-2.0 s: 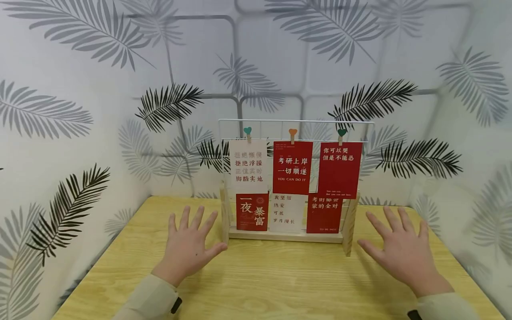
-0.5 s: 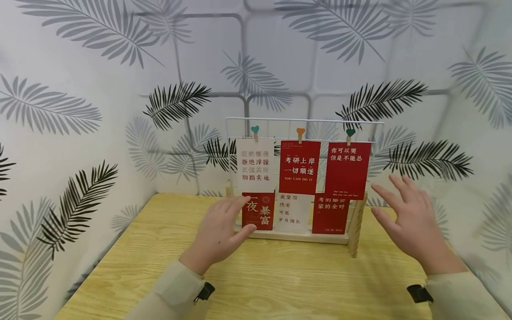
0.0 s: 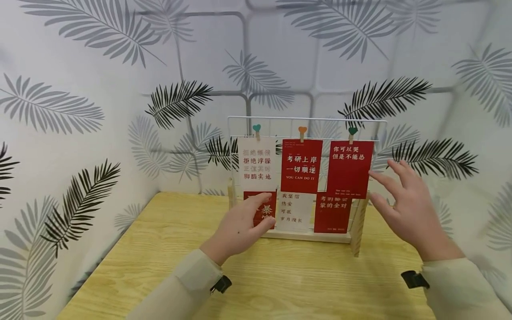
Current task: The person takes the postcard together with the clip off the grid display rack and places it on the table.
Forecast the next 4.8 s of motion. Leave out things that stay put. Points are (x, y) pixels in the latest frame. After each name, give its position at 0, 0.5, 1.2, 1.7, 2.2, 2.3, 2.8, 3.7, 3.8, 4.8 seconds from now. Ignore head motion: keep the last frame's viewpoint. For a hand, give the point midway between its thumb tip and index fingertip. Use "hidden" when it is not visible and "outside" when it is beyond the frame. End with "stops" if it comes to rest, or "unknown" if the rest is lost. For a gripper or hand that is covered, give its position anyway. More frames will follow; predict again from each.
left hand: (274, 203) (291, 193) (313, 183) (324, 182) (327, 179) stops
right hand: (362, 182) (361, 164) (356, 139) (352, 133) (345, 132) (344, 132) (345, 131) (347, 131) stops

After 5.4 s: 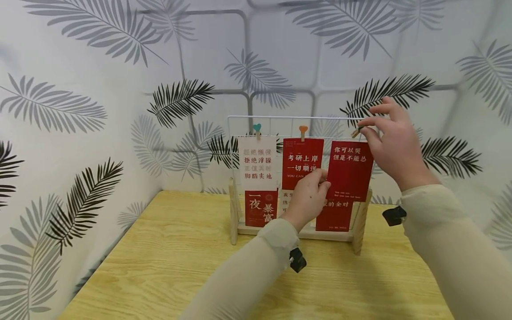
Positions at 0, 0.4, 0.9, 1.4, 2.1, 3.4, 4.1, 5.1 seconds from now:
red postcard reading 你可以哭 但是不能怂: (350, 172) (348, 177) (345, 183) (343, 193) (343, 213) (343, 233) (341, 240) (340, 257)
dark green heart clip: (357, 132) (359, 137) (362, 147) (371, 164) (378, 193) (382, 217) (385, 224) (378, 248)
left hand: (326, 177) (324, 182) (322, 189) (321, 198) (322, 217) (322, 235) (321, 239) (320, 252)
right hand: (355, 129) (359, 134) (360, 143) (370, 159) (376, 186) (378, 207) (379, 212) (372, 235)

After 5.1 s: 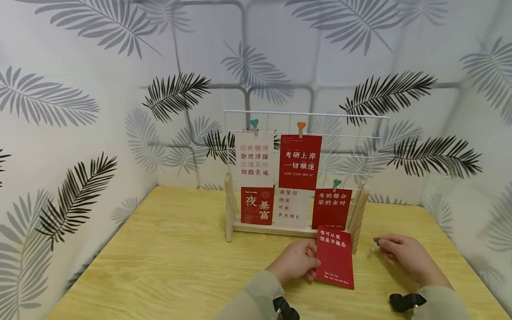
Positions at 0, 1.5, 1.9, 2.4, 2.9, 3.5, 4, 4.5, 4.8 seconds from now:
red postcard reading 你可以哭 但是不能怂: (335, 257) (335, 267) stops
right hand: (369, 234) (368, 242) (367, 242) (366, 242) (365, 242) (364, 236) (366, 232) (364, 229) (363, 225)

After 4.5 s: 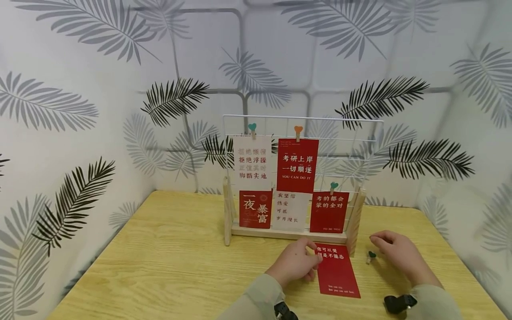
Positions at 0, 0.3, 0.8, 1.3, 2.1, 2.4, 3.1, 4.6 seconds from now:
left hand: (315, 247) (316, 244) (316, 239) (314, 233) (314, 227) (310, 222) (298, 210) (283, 181)
right hand: (362, 231) (360, 228) (360, 221) (357, 216) (354, 209) (352, 204) (343, 196) (313, 142)

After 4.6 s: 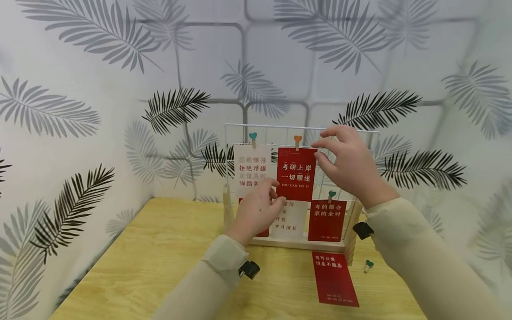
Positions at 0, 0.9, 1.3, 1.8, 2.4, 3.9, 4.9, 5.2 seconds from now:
red postcard reading 考研上岸 一切顺遂: (296, 174) (296, 174) (296, 175) (296, 176) (296, 176) (296, 187) (297, 199) (296, 208)
orange heart clip: (298, 141) (298, 141) (298, 141) (298, 141) (298, 145) (307, 145) (315, 173) (325, 186)
left hand: (282, 188) (280, 183) (281, 181) (281, 181) (280, 180) (279, 188) (279, 202) (279, 210)
right hand: (311, 150) (299, 140) (296, 141) (296, 141) (295, 141) (308, 142) (316, 168) (325, 180)

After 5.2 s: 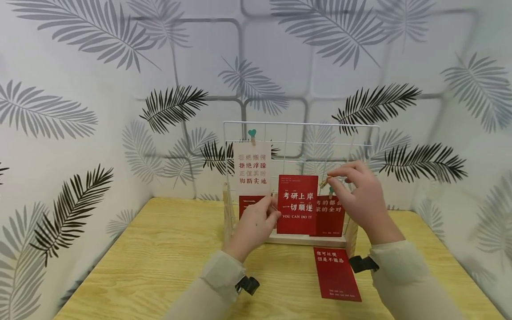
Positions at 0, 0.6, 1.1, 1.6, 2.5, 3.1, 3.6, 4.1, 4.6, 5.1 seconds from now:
red postcard reading 考研上岸 一切顺遂: (297, 204) (297, 224) (298, 240) (297, 247) (296, 251) (295, 258) (297, 263) (296, 266) stops
orange heart clip: (325, 182) (343, 209) (358, 221) (363, 237) (370, 244) (373, 258) (376, 262) (376, 264) stops
left hand: (280, 207) (280, 223) (281, 239) (281, 243) (281, 249) (279, 254) (280, 260) stops
right hand: (325, 176) (342, 201) (353, 214) (357, 226) (364, 233) (368, 242) (369, 247) (369, 251) stops

